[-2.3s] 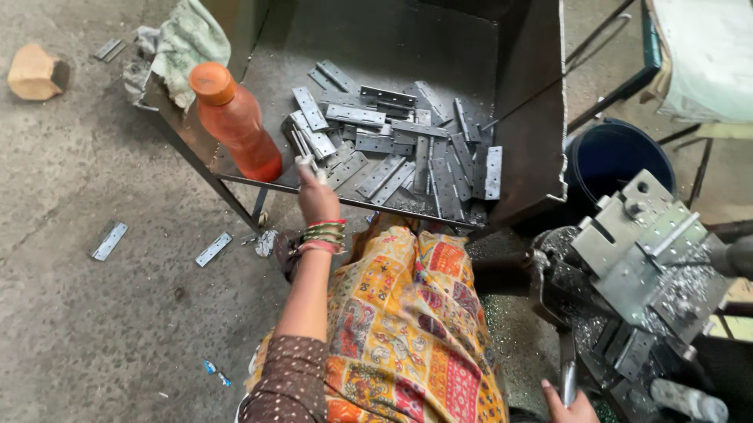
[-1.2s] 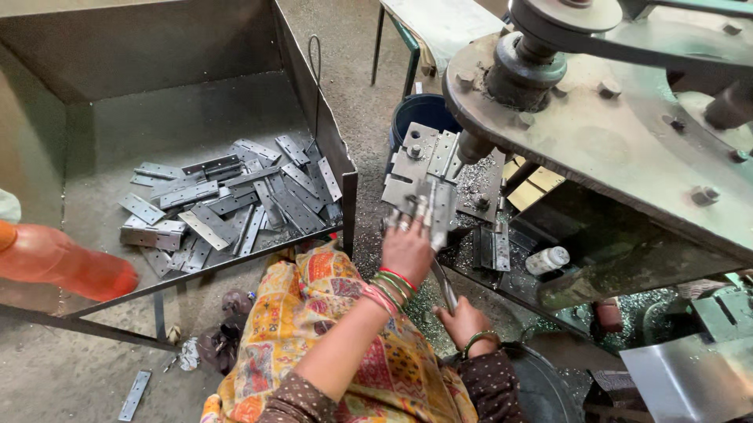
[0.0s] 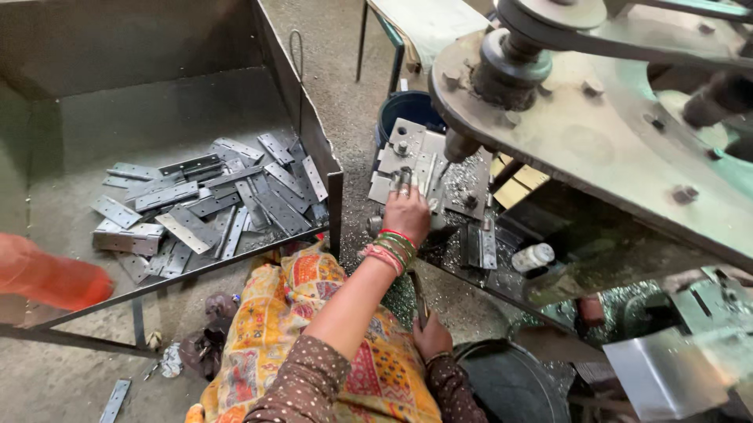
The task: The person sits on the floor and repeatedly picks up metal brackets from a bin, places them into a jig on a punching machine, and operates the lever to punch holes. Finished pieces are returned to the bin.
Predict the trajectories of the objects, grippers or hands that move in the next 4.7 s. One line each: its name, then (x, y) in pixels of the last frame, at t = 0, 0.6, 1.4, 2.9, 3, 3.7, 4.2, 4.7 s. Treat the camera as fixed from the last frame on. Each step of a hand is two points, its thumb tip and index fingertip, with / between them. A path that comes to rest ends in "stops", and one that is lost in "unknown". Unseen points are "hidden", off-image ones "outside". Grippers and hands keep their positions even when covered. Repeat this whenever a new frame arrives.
perforated steel hinge: (429, 179) (431, 162) (420, 156) (424, 196) (424, 191) (426, 176) (424, 183) (424, 185)
left hand: (422, 204)/(418, 197) (425, 196)/(423, 190) (418, 183)/(419, 186) (425, 218)/(413, 203) (419, 213)/(413, 200) (415, 201)/(412, 193) (415, 207)/(409, 194) (417, 207)/(410, 200)
right hand: (421, 314)/(435, 305) (421, 315)/(433, 311) (409, 323)/(422, 299) (415, 316)/(431, 322) stops

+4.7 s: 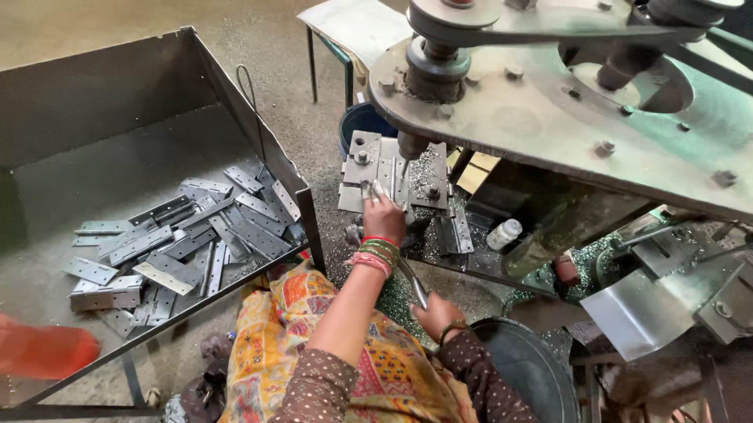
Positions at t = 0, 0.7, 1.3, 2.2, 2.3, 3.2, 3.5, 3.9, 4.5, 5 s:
steel machine lever: (412, 278) (409, 284) (412, 283) (432, 264) (432, 257) (422, 274) (419, 277) stops
perforated steel hinge: (393, 182) (394, 175) (396, 160) (393, 150) (393, 150) (393, 150) (393, 150) (398, 146) (398, 139) hidden
perforated steel hinge: hidden hidden hidden hidden (211, 248) (296, 191) (394, 199) (397, 193) (396, 183) (395, 176)
left hand: (391, 204)/(383, 199) (392, 201)/(385, 199) (389, 199)/(386, 198) (290, 216)/(277, 212) (233, 240)/(206, 247) (296, 224)/(285, 214) (405, 232)/(405, 219) (393, 221)/(390, 213) (397, 207)/(391, 201) (394, 202)/(392, 198)
right hand: (413, 309)/(428, 311) (406, 316)/(415, 317) (415, 314)/(427, 314) (425, 292)/(449, 295) (431, 292)/(455, 292) (419, 299)/(439, 298) (419, 302)/(438, 301) (417, 306)/(434, 306) (412, 313)/(428, 314) (413, 313)/(427, 313)

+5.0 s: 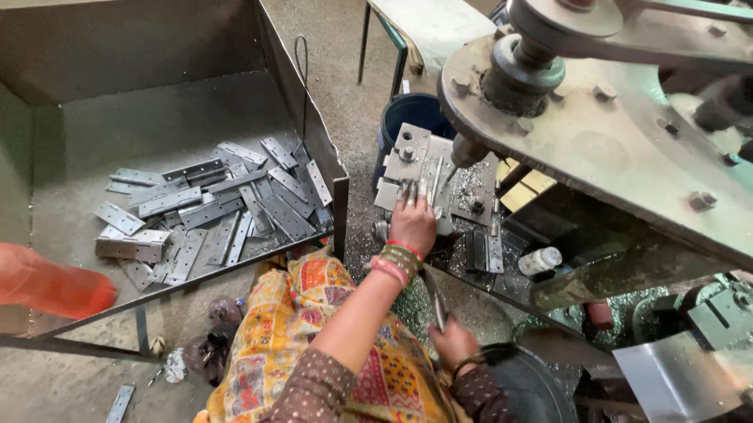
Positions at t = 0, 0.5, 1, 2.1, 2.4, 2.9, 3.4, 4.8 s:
perforated steel hinge: (435, 182) (441, 171) (441, 158) (424, 193) (433, 207) (432, 200) (436, 185) (439, 155)
left hand: (429, 210)/(426, 205) (428, 202)/(427, 196) (428, 192)/(427, 191) (426, 205)/(423, 195) (427, 230)/(420, 215) (424, 224)/(419, 212) (430, 207)/(424, 195) (431, 197)/(429, 194)
right hand: (423, 327)/(438, 328) (424, 324)/(438, 322) (421, 326)/(434, 320) (429, 319)/(449, 327) (431, 318)/(451, 326) (423, 324)/(437, 318) (425, 323)/(438, 320) (419, 325)/(434, 311)

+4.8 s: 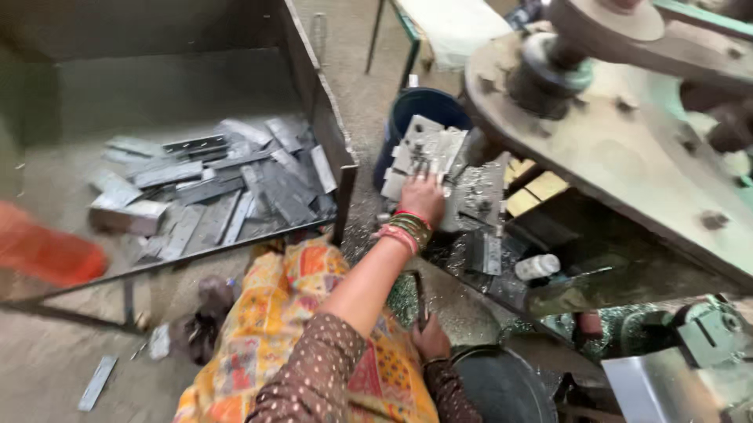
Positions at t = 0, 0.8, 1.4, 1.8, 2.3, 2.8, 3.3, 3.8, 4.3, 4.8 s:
steel machine lever: (420, 296) (455, 274) (450, 284) (435, 288) (434, 287) (418, 297) (418, 296) (421, 296) (429, 293) (429, 291)
perforated steel hinge: hidden (232, 203) (242, 167) (423, 202) (440, 199) (439, 195) (441, 179) (449, 168) (451, 155) (444, 169)
left hand: (435, 194)/(433, 191) (230, 207)/(227, 208) (235, 196)/(225, 185) (426, 230)/(428, 206) (432, 224)/(429, 212) (426, 222)/(424, 211) (429, 208)/(426, 198) (435, 196)/(435, 185) (435, 184)/(433, 182) (431, 208)/(427, 210)
right hand: (411, 320)/(426, 307) (447, 306)/(462, 315) (442, 310)/(461, 323) (427, 316)/(447, 322) (428, 315)/(448, 319) (413, 319)/(425, 315) (418, 314)/(432, 305) (417, 315)/(432, 309) (413, 319)/(429, 322) (420, 319)/(435, 327)

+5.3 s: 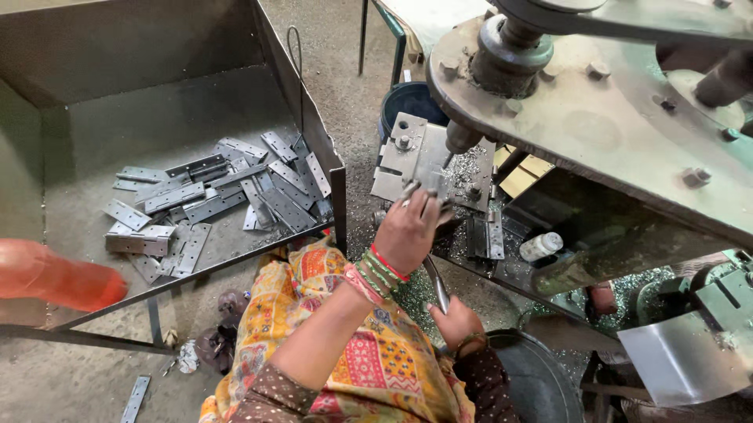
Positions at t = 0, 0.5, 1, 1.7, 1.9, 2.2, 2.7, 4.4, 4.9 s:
steel machine lever: (434, 278) (435, 277) (431, 285) (426, 287) (427, 289) (434, 283) (439, 278) hidden (466, 257)
perforated steel hinge: (432, 192) (415, 189) (431, 185) (429, 187) (432, 186) (432, 170) (436, 161) (442, 136) (442, 136)
stack of steel hinges: (139, 240) (139, 240) (139, 240) (139, 240) (139, 240) (139, 240) (139, 240) (138, 225) (181, 222)
left hand: (439, 220)/(432, 212) (407, 206)/(402, 192) (428, 202)/(423, 191) (425, 207)/(421, 194) (424, 210)/(419, 201) (427, 193)/(421, 187) (428, 195)/(426, 190) (166, 214)/(113, 207) (203, 226)/(177, 218)
right hand: (429, 305)/(446, 310) (432, 305)/(449, 313) (429, 308)/(443, 309) (427, 304)/(440, 296) (424, 306)/(435, 300) (423, 309)/(437, 312) (425, 312)/(445, 319) unknown

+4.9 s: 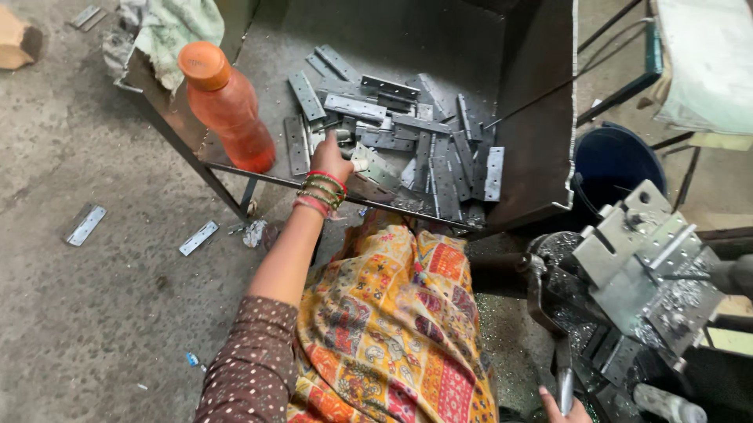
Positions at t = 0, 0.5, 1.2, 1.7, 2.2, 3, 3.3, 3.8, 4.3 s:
steel machine lever: (562, 356) (553, 357) (540, 365) (516, 361) (523, 356) (510, 359) (524, 356) (516, 358) (533, 368)
perforated steel hinge: hidden (375, 189) (629, 329) (624, 299) (626, 284) (651, 268) (655, 261) (657, 258) (628, 370)
stack of steel hinges: (341, 146) (361, 176) (371, 192) stops
left hand: (355, 160)/(338, 138) (381, 183)/(378, 166) (604, 358)/(620, 343) (594, 316)/(594, 305) (594, 307)/(590, 299) (608, 292)/(605, 285) (609, 283)/(603, 279) (617, 279)/(608, 276) (600, 370)/(609, 364)
right hand: (536, 386)/(548, 396) (533, 382)/(544, 401) (520, 387)/(530, 400) (501, 379)/(507, 390) (492, 377)/(501, 391) (503, 380)/(516, 381) (491, 377)/(499, 394) (497, 382)/(504, 390) (514, 389)/(522, 405)

